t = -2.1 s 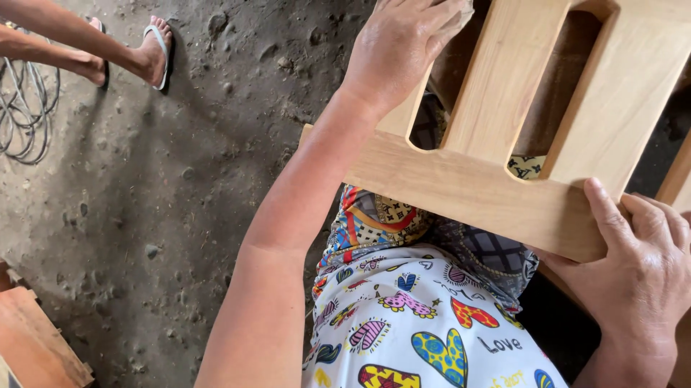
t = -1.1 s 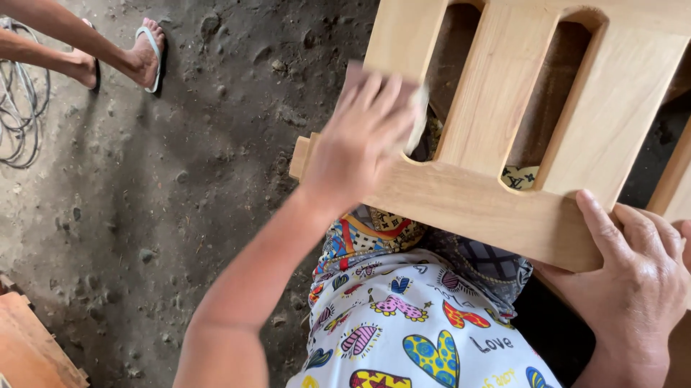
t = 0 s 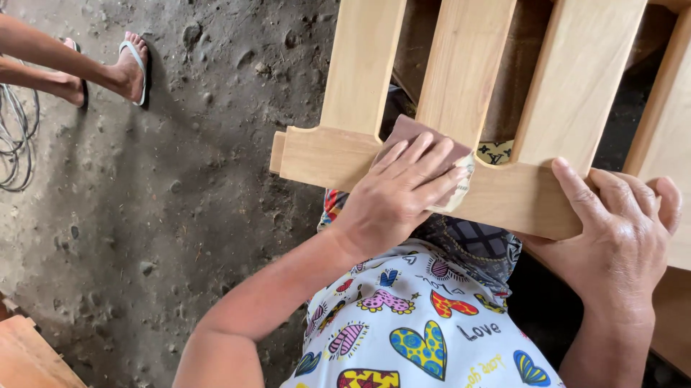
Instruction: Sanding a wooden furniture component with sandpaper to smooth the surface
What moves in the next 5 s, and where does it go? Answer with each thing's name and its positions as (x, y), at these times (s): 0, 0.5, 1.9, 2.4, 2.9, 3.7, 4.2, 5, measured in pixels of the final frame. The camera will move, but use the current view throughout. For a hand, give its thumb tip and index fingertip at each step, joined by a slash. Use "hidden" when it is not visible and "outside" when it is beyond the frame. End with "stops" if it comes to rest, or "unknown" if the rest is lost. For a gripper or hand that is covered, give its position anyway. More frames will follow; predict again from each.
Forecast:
light wooden slatted panel: (520, 70) (524, 70) (521, 66) (518, 75) (520, 80) (526, 71) (508, 51) (496, 57)
folded reddish-brown sandpaper: (430, 156) hidden (479, 50) (449, 144) (512, 48) (493, 2) (531, 101) (499, 134)
right hand: (517, 227)/(555, 168) (513, 222)/(556, 162) (525, 224)/(554, 165) (527, 220)/(559, 163) (525, 223)/(561, 163) (522, 224)/(561, 157) (497, 208)/(532, 155) (491, 217)/(526, 174)

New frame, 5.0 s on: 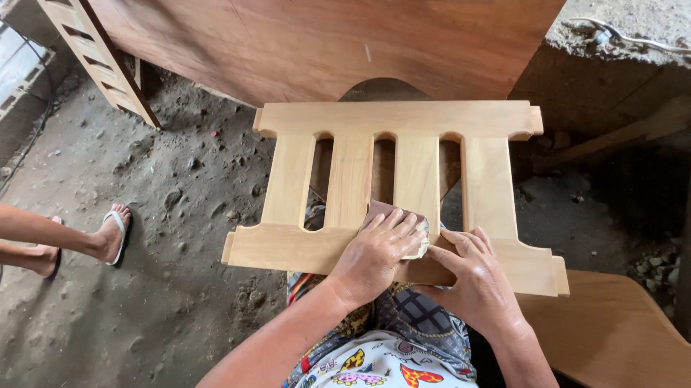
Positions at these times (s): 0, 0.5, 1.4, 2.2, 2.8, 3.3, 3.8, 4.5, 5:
light wooden slatted panel: (383, 181) (385, 182) (386, 180) (386, 176) (383, 178) (377, 183) (357, 182) (377, 178) (376, 177)
folded reddish-brown sandpaper: (397, 224) (436, 150) (430, 177) (420, 179) (428, 143) (418, 229) (496, 208) (472, 152) (477, 232)
left hand: (401, 245)/(424, 230) (446, 172)/(459, 154) (433, 193)/(458, 176) (431, 199)/(445, 176) (451, 160)/(455, 153) (430, 245)/(444, 230) (395, 237)/(393, 201) (395, 241)/(393, 216) (393, 239)/(392, 215)
right hand: (419, 289)/(427, 249) (429, 285)/(438, 252) (427, 281)/(439, 253) (428, 278)/(442, 252) (424, 279)/(440, 253) (422, 256)/(451, 205) (489, 215)/(517, 225) (461, 161)/(464, 139) (463, 248)/(470, 219)

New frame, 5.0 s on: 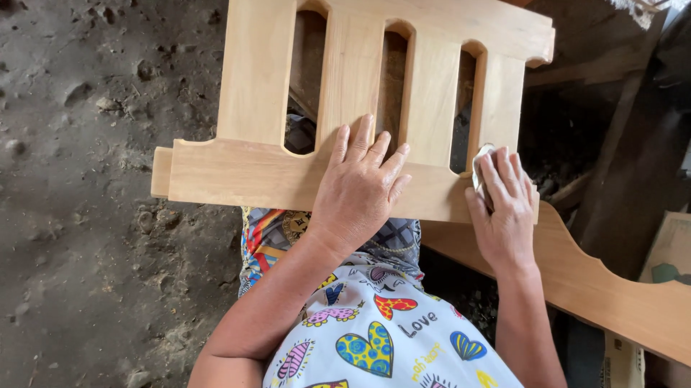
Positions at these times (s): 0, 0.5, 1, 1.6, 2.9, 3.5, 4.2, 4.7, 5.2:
light wooden slatted panel: (394, 92) (392, 97) (392, 93) (383, 96) (374, 86) (370, 106) (409, 105) (413, 99) (412, 94)
folded reddish-brown sandpaper: (489, 172) (501, 76) (492, 114) (348, 11) (503, 24) (307, 7) (380, 39) outside outside
left hand: (407, 177)/(405, 145) (406, 178)/(405, 147) (408, 177)/(393, 155) (403, 178)/(389, 155) (398, 180)/(393, 157) (339, 165)/(317, 122) (384, 62)/(405, 22) (375, 20)/(397, 10) outside
right hand: (471, 188)/(483, 157) (483, 90)/(493, 60) (477, 128)/(486, 97) (336, 19)/(334, 4) (499, 39)/(493, 15) (313, 22)/(301, 4) (468, 135)/(475, 106) (505, 171)/(523, 152) (506, 166)/(526, 150)

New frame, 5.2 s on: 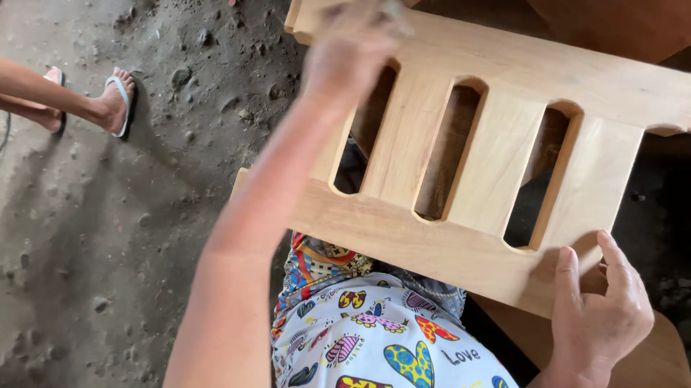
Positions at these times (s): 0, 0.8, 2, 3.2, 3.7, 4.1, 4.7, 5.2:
light wooden slatted panel: (450, 149) (448, 149) (439, 155) (435, 153) (415, 167) (420, 163) (417, 167) (410, 171)
folded reddish-brown sandpaper: (373, 16) (341, 16) hidden (359, 210) (310, 166) (434, 261) (316, 207) (237, 166)
left hand: (389, 43)/(407, 45) (355, 25)/(358, 16) (382, 70)/(369, 85) (376, 236)/(385, 217) (332, 186)/(338, 170) (434, 287)/(448, 266) (346, 230)/(350, 213) (277, 184)/(274, 166)
right hand: (572, 248)/(603, 235) (563, 243)/(596, 233) (570, 242)/(595, 229) (573, 238)/(594, 228) (476, 306)/(546, 250) (491, 308)/(545, 245) (472, 307)/(540, 249) (470, 308)/(537, 253)

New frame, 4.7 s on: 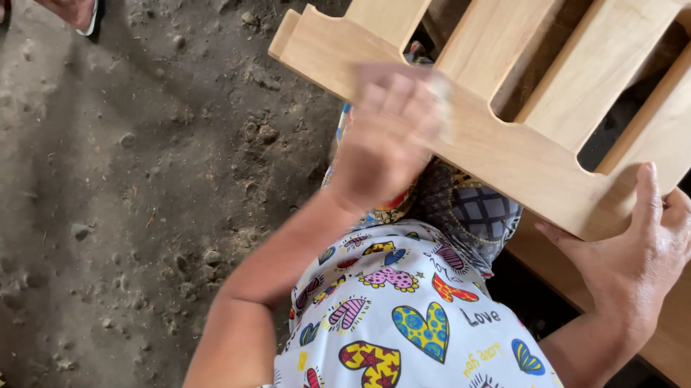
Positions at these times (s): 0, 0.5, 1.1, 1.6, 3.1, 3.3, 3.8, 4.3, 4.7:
light wooden slatted panel: (545, 48) (547, 49) (554, 51) (560, 41) (553, 67) (557, 61) (558, 54) (561, 39) (566, 33)
folded reddish-brown sandpaper: (402, 97) (304, 32) (342, 53) (527, 160) (673, 226) (650, 200) outside (654, 141) (652, 129)
left hand: (437, 128)/(446, 106) (353, 63)/(352, 36) (371, 90)/(378, 67) (531, 210)/(563, 176) (416, 65)/(433, 31) (416, 66)/(433, 32) (412, 71)/(430, 37) stops
right hand: (541, 229)/(645, 165) (544, 228)/(649, 167) (543, 225)/(651, 169) (529, 235)/(652, 172) (628, 247)/(653, 220) (613, 223)/(631, 194) (683, 117)/outside (615, 162)/(655, 126) (617, 137)/(666, 114)

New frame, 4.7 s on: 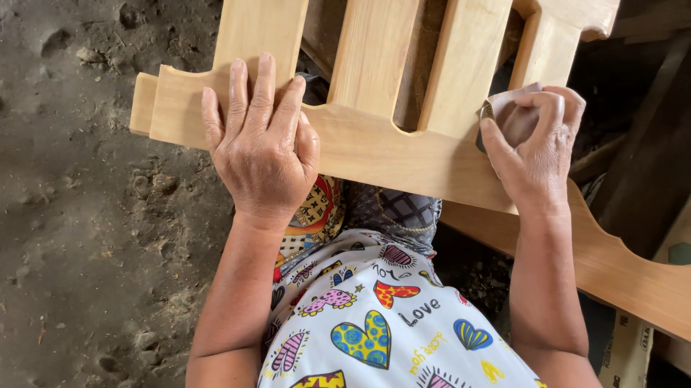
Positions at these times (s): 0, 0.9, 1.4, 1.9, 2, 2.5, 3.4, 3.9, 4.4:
light wooden slatted panel: (423, 54) (424, 58) (424, 62) (423, 57) (424, 57) (447, 72) (438, 63) (467, 41) outside
folded reddish-brown sandpaper: (512, 116) (525, 127) (551, 60) (545, 67) (557, 50) (505, 159) (222, 63) (224, 31) outside
left hand: (298, 116)/(300, 79) (293, 118)/(302, 86) (293, 123)/(303, 83) (299, 131)/(305, 89) (298, 133)/(304, 92) (483, 226)/(461, 129) (199, 60)/(163, 50) (197, 20)/(201, 72) outside
right hand: (489, 128)/(518, 103) (497, 123)/(551, 88) (524, 63)/(580, 28) (525, 77)/(579, 36) (535, 57)/(585, 27) (525, 149)/(535, 90) (555, 82)/(557, 76) (583, 83)/(586, 68) outside/(687, 40)

